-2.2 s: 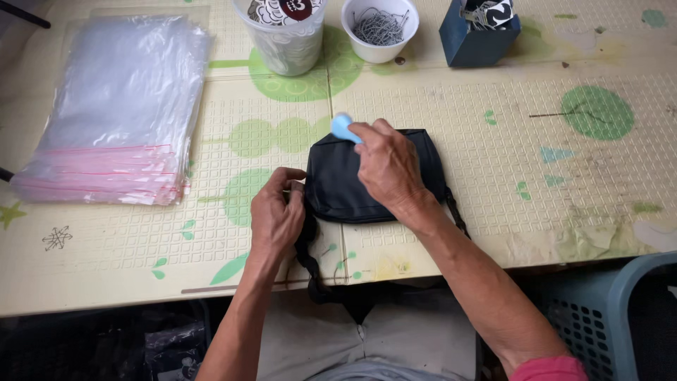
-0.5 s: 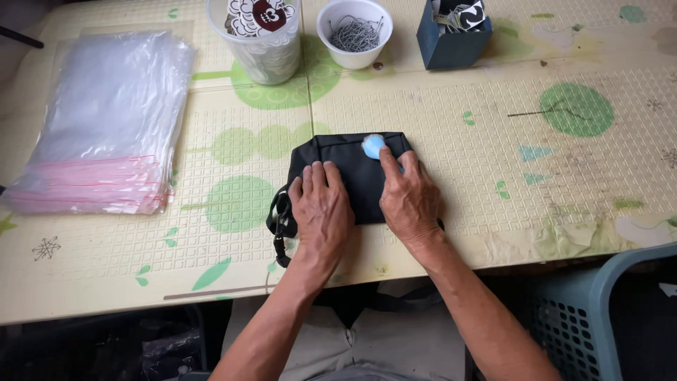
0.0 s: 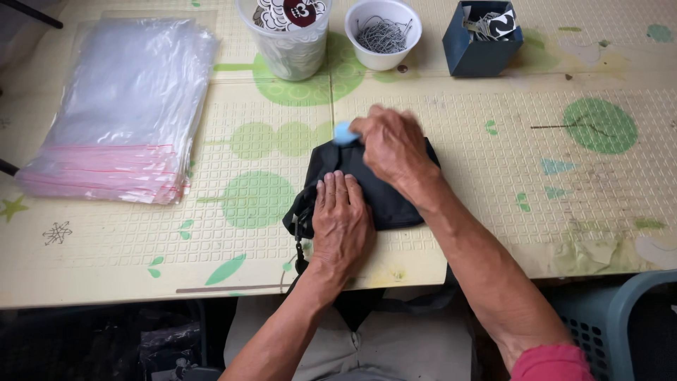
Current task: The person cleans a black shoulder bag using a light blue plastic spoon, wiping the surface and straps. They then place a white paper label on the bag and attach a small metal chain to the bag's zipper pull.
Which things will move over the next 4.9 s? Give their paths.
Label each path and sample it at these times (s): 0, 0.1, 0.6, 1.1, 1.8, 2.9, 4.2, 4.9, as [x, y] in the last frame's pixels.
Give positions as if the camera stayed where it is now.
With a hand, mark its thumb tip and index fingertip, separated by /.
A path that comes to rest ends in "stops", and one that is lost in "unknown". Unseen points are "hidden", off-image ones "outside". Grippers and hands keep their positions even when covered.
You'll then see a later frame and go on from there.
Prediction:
light blue spoon-shaped brush: [349, 132] [343, 126] [329, 161] [467, 136] [455, 162] [541, 210] [367, 183] [367, 184]
left hand: [363, 203]/[350, 178] [363, 201]/[349, 175] [363, 202]/[349, 176] [397, 161]/[370, 137] [431, 179]/[387, 133] [368, 139]/[358, 110] [278, 167]/[266, 158] [249, 178]/[260, 162]
right hand: [366, 133]/[355, 139] [362, 129]/[349, 130] [344, 162]/[336, 154] [485, 148]/[471, 134] [477, 173]/[457, 163] [550, 235]/[557, 212] [369, 202]/[373, 175] [371, 202]/[373, 176]

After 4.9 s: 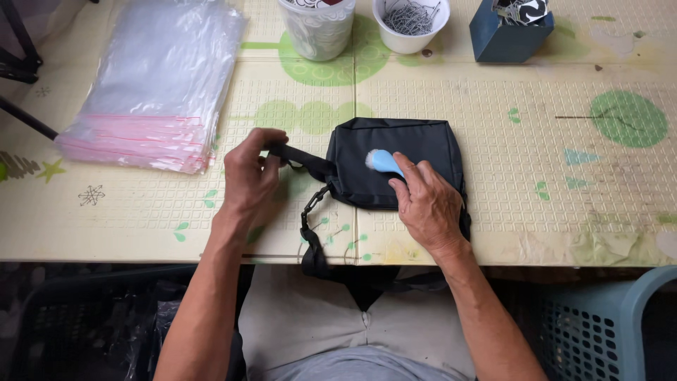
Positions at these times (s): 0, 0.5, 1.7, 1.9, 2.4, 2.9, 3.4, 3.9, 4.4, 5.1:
light blue spoon-shaped brush: [387, 163] [386, 163] [383, 131] [358, 156] [351, 170] [391, 151] [391, 152] [384, 158] [330, 196] [328, 189]
left hand: [273, 152]/[285, 136] [301, 173]/[296, 144] [347, 170]/[349, 157] [343, 158]/[349, 146] [344, 162]/[350, 150] [350, 160]/[354, 150] [285, 145]/[267, 129] [320, 187]/[333, 173] [313, 182]/[330, 172] [311, 190]/[323, 178]
right hand: [390, 181]/[394, 155] [389, 182]/[394, 155] [376, 150]/[390, 125] [368, 159]/[376, 156] [364, 174]/[364, 181] [400, 160]/[395, 151] [401, 165]/[399, 145] [394, 172]/[389, 154] [341, 209]/[332, 192] [340, 201]/[330, 187]

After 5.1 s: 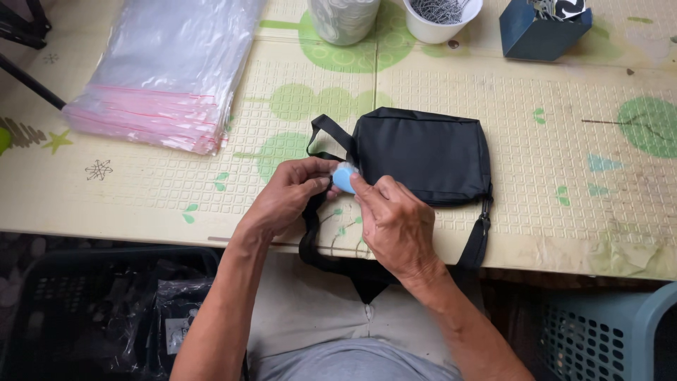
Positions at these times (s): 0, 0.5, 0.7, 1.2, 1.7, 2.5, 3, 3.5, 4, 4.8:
black shoulder bag: [421, 156] [425, 157] [422, 155] [421, 158] [421, 160] [419, 164] stops
light blue spoon-shaped brush: [347, 180] [356, 172] [357, 172] [343, 190] [348, 190] [367, 175] [345, 206] [338, 212] [345, 217] [341, 211]
left hand: [327, 180]/[339, 168] [331, 191]/[340, 162] [324, 201]/[325, 179] [329, 203]/[322, 190] [349, 221]/[340, 211] [343, 222]/[326, 198] [346, 222]/[312, 193] [338, 223]/[309, 193] [333, 224]/[313, 201] [314, 213]/[324, 193]
right hand: [359, 194]/[349, 178] [368, 187]/[362, 171] [370, 185]/[365, 170] [353, 201]/[346, 186] [363, 202]/[351, 187] [382, 187]/[374, 174] [360, 214]/[353, 207] [359, 222]/[343, 213] [358, 221]/[349, 214] [352, 221]/[344, 211]

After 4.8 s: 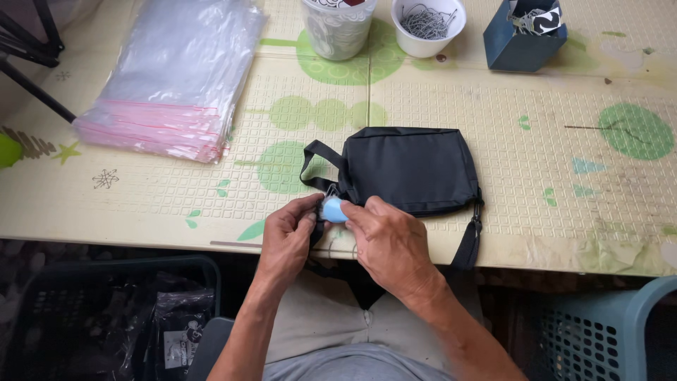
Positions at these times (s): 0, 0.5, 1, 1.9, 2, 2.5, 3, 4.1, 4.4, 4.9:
light blue spoon-shaped brush: [337, 211] [340, 191] [365, 178] [340, 192] [349, 188] [365, 211] [446, 170] [501, 175] [503, 165] [487, 193]
left hand: [312, 214]/[321, 196] [328, 205]/[331, 199] [346, 207]/[341, 205] [351, 206]/[329, 168] [346, 208]/[329, 170] [341, 191]/[358, 177] [319, 188]/[344, 176] [465, 182]/[487, 187] [457, 182]/[492, 187] [454, 180]/[488, 179]
right hand: [348, 220]/[340, 210] [353, 201]/[344, 195] [377, 186]/[372, 178] [354, 189]/[354, 197] [366, 189]/[359, 191] [379, 224]/[367, 210] [453, 189]/[457, 174] [487, 197]/[513, 188] [489, 186]/[514, 176] [495, 208]/[490, 203]

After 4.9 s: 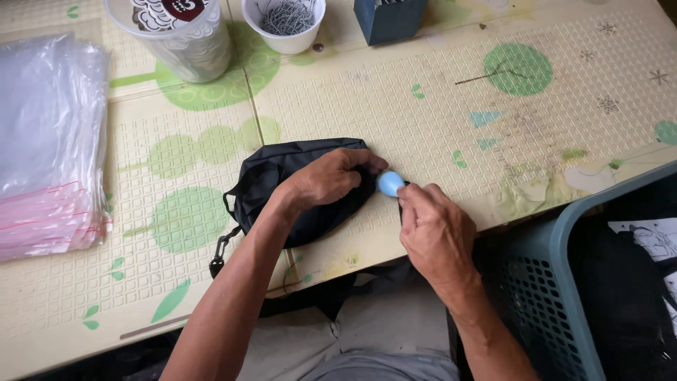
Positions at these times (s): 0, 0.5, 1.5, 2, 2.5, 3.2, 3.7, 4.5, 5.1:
light blue spoon-shaped brush: [392, 185] [419, 171] [374, 199] [416, 198] [379, 187] [366, 190] [380, 197] [414, 205] [397, 207]
left hand: [358, 182]/[392, 169] [360, 182]/[388, 168] [371, 204]/[364, 227] [354, 192]/[362, 196] [346, 194]/[358, 189] [343, 193]/[355, 192] [349, 206]/[368, 190] [371, 233]/[363, 197] [386, 243]/[361, 209]
right hand: [405, 198]/[399, 195] [433, 187]/[426, 177] [372, 222]/[380, 213] [430, 210]/[424, 189] [392, 204]/[380, 192] [381, 199]/[367, 186] [398, 209]/[384, 193] [422, 221]/[415, 205] [414, 218]/[397, 207]

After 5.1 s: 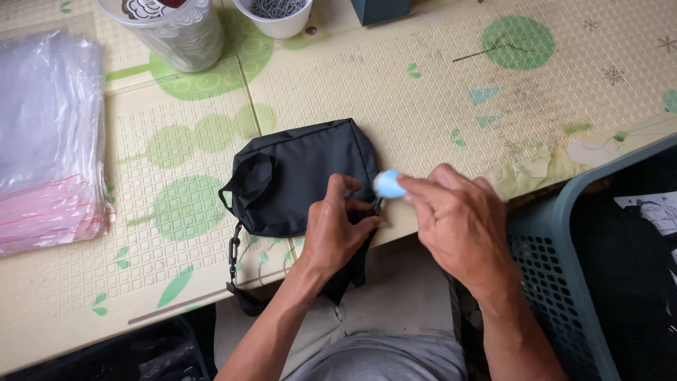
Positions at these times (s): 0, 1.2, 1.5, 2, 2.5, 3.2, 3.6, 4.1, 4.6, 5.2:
light blue spoon-shaped brush: [390, 184] [390, 194] [413, 184] [376, 195] [386, 189] [395, 190] [356, 185] [245, 176] [355, 112] [292, 128]
left hand: [383, 222]/[356, 189] [371, 212]/[370, 194] [370, 204]/[373, 187] [355, 186]/[366, 188] [358, 188]/[367, 196] [355, 178]/[359, 184] [310, 187]/[301, 168] [242, 204]/[221, 177] [250, 186]/[220, 158] [279, 167]/[254, 151]
right hand: [408, 194]/[391, 184] [405, 203]/[393, 191] [426, 196]/[421, 179] [386, 209]/[380, 193] [397, 201]/[394, 184] [406, 198]/[396, 189] [374, 198]/[360, 182] [274, 197]/[251, 175] [375, 134]/[361, 108] [308, 125]/[301, 131]

